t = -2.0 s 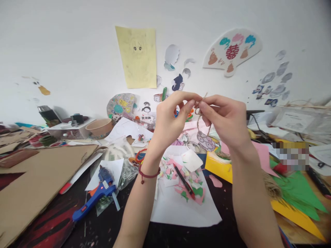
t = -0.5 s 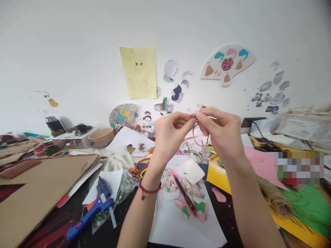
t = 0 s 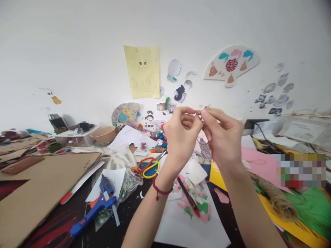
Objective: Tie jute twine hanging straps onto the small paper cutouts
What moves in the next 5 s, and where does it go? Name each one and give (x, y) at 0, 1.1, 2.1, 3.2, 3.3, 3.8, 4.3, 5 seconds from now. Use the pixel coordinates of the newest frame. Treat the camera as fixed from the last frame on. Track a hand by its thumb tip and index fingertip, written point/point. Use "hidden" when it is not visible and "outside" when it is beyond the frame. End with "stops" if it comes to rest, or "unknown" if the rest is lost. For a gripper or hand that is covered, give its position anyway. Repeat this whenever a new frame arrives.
small pink-backed cartoon paper cutout: (205, 147) (207, 149) (213, 149) (212, 153) (212, 154) (196, 149) (200, 151) (197, 141)
short piece of jute twine: (201, 116) (202, 116) (214, 114) (210, 117) (210, 117) (197, 117) (184, 123) (183, 118)
left hand: (200, 117)/(195, 114) (200, 111)/(195, 119) (200, 110)/(201, 120) (212, 121)/(201, 114) (215, 127)/(203, 115) (203, 113)/(196, 121) (188, 111)/(182, 120) (179, 113)/(177, 116)
right hand: (200, 113)/(199, 114) (210, 108)/(205, 113) (227, 105)/(221, 115) (211, 105)/(203, 110) (209, 106)/(201, 113) (209, 107)/(186, 110) (182, 133)/(188, 144) (193, 140)/(188, 112)

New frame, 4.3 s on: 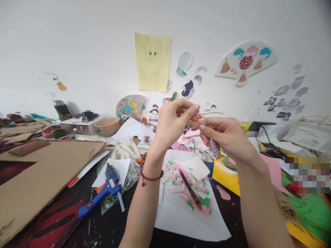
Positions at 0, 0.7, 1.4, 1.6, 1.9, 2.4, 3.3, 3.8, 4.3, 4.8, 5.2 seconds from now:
small pink-backed cartoon paper cutout: (215, 146) (211, 137) (207, 142) (208, 143) (205, 143) (204, 141) (204, 130) (207, 129) (210, 128) stops
short piece of jute twine: (201, 116) (199, 111) (202, 123) (204, 122) (202, 125) (197, 129) (191, 122) (191, 124) (198, 137) stops
left hand: (209, 104)/(198, 114) (197, 106)/(192, 109) (202, 133)/(211, 121) (209, 134)/(207, 132) (208, 129)/(204, 132) (214, 125)/(204, 130) (204, 110)/(196, 116) (182, 113)/(194, 106) (208, 120)/(201, 124) (201, 113)/(201, 121) (205, 111)/(202, 119)
right hand: (197, 127)/(201, 139) (209, 135)/(203, 106) (207, 135)/(202, 110) (208, 136)/(202, 111) (204, 140)/(199, 113) (203, 142)/(196, 120) (198, 127)/(204, 132) (202, 127)/(204, 127) (204, 125)/(216, 134) (206, 126)/(212, 133) (206, 121)/(209, 128)

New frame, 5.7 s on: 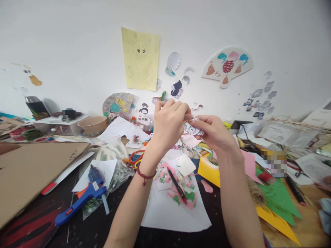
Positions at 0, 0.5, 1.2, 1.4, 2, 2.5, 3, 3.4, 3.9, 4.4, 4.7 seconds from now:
small pink-backed cartoon paper cutout: (193, 127) (196, 127) (199, 130) (200, 129) (210, 121) (215, 119) (213, 119) (207, 121) (199, 121) (180, 141) (167, 162)
short piece of jute twine: (184, 136) (186, 135) (188, 131) (189, 130) (207, 104) (213, 99) (213, 100) (211, 108) (199, 107) (181, 131) (167, 151)
left hand: (184, 110)/(186, 117) (193, 115)/(188, 119) (198, 116)/(193, 121) (195, 117)/(192, 119) (203, 120)/(202, 119) (204, 113)/(200, 115) (202, 112)/(200, 114) (203, 113)/(199, 116) (197, 112)/(195, 115) (179, 139)/(175, 141) (164, 162)/(164, 162)
right hand: (188, 121)/(191, 127) (192, 121)/(196, 130) (195, 127)/(201, 135) (195, 126)/(199, 133) (203, 113)/(202, 121) (210, 109)/(212, 123) (207, 107)/(207, 122) (206, 110)/(201, 103) (196, 110)/(201, 106) (182, 139)/(178, 135) (166, 157)/(164, 152)

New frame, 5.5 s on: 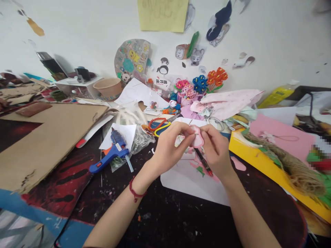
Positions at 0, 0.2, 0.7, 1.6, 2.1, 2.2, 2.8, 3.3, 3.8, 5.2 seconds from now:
small pink-backed cartoon paper cutout: (196, 136) (193, 136) (190, 141) (189, 138) (189, 138) (189, 137) (190, 135) (186, 141) (188, 137) (189, 134)
short piece of jute twine: (192, 124) (192, 124) (192, 126) (187, 127) (186, 128) (186, 128) (190, 127) (184, 130) (186, 130) (190, 138)
left hand: (194, 136)/(193, 135) (191, 135)/(190, 135) (191, 137)/(191, 136) (186, 142)/(186, 146) (188, 144)/(188, 145) (187, 142)/(189, 144) (194, 141)/(192, 140) (187, 135)/(187, 141) (188, 137)/(190, 141) (191, 140)/(186, 132)
right hand: (201, 133)/(198, 140) (197, 134)/(196, 141) (196, 138)/(200, 146) (192, 143)/(195, 150) (193, 145)/(198, 152) (193, 144)/(196, 151) (194, 142)/(192, 144) (192, 144)/(192, 147) (195, 142)/(196, 147) (197, 141)/(197, 143)

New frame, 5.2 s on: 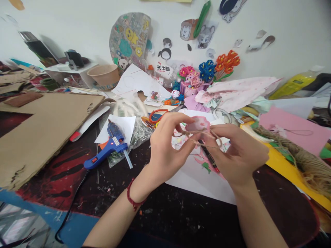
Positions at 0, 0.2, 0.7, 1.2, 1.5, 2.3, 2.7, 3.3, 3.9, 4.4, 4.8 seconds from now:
small pink-backed cartoon paper cutout: (198, 127) (199, 130) (198, 131) (199, 133) (200, 135) (200, 134) (200, 134) (200, 135) (202, 132) (202, 132) (207, 128)
short piece of jute twine: (199, 132) (200, 132) (197, 122) (196, 123) (201, 119) (202, 116) (204, 114) (204, 116) (205, 116) (205, 116) (208, 115)
left hand: (201, 135)/(195, 124) (197, 143)/(197, 144) (196, 137)/(202, 137) (194, 135)/(197, 140) (194, 133)/(198, 137) (199, 133)/(199, 135) (197, 130)/(195, 131) (197, 132)/(197, 134) (195, 130)/(195, 131) (195, 129)/(195, 132) (179, 115)/(177, 123)
right hand: (207, 135)/(207, 138) (207, 135)/(209, 140) (205, 137)/(206, 142) (203, 137)/(204, 142) (205, 136)/(206, 141) (205, 136)/(206, 141) (207, 134)/(207, 139) (198, 133)/(201, 137) (206, 132)/(205, 139) (206, 130)/(205, 132) (216, 129)/(213, 129)

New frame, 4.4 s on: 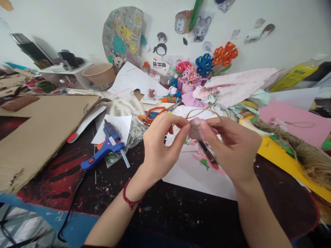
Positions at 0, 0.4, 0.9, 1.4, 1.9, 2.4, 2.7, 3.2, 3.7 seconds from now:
small pink-backed cartoon paper cutout: (197, 129) (202, 124) (205, 126) (207, 124) (231, 115) (230, 112) (237, 115) (239, 129) (237, 141)
short piece of jute twine: (199, 112) (202, 110) (209, 106) (203, 111) (244, 92) (243, 93) (254, 91) (252, 102) (241, 109)
scissors with red and yellow handles: (163, 112) (163, 112) (163, 112) (163, 112) (163, 112) (171, 111) (168, 83) (184, 125) (176, 138)
left hand: (189, 125)/(189, 129) (172, 112)/(171, 120) (201, 128)/(198, 134) (202, 132)/(199, 139) (170, 113)/(166, 124) (162, 117)/(162, 117) (162, 101)/(158, 98) (180, 135)/(163, 119) (165, 145)/(154, 140)
right hand: (201, 127)/(200, 129) (211, 125)/(208, 125) (211, 128)/(207, 128) (211, 125)/(210, 126) (244, 108)/(239, 110) (240, 109)/(238, 108) (250, 109)/(245, 114) (245, 116)/(243, 128) (237, 122)/(245, 141)

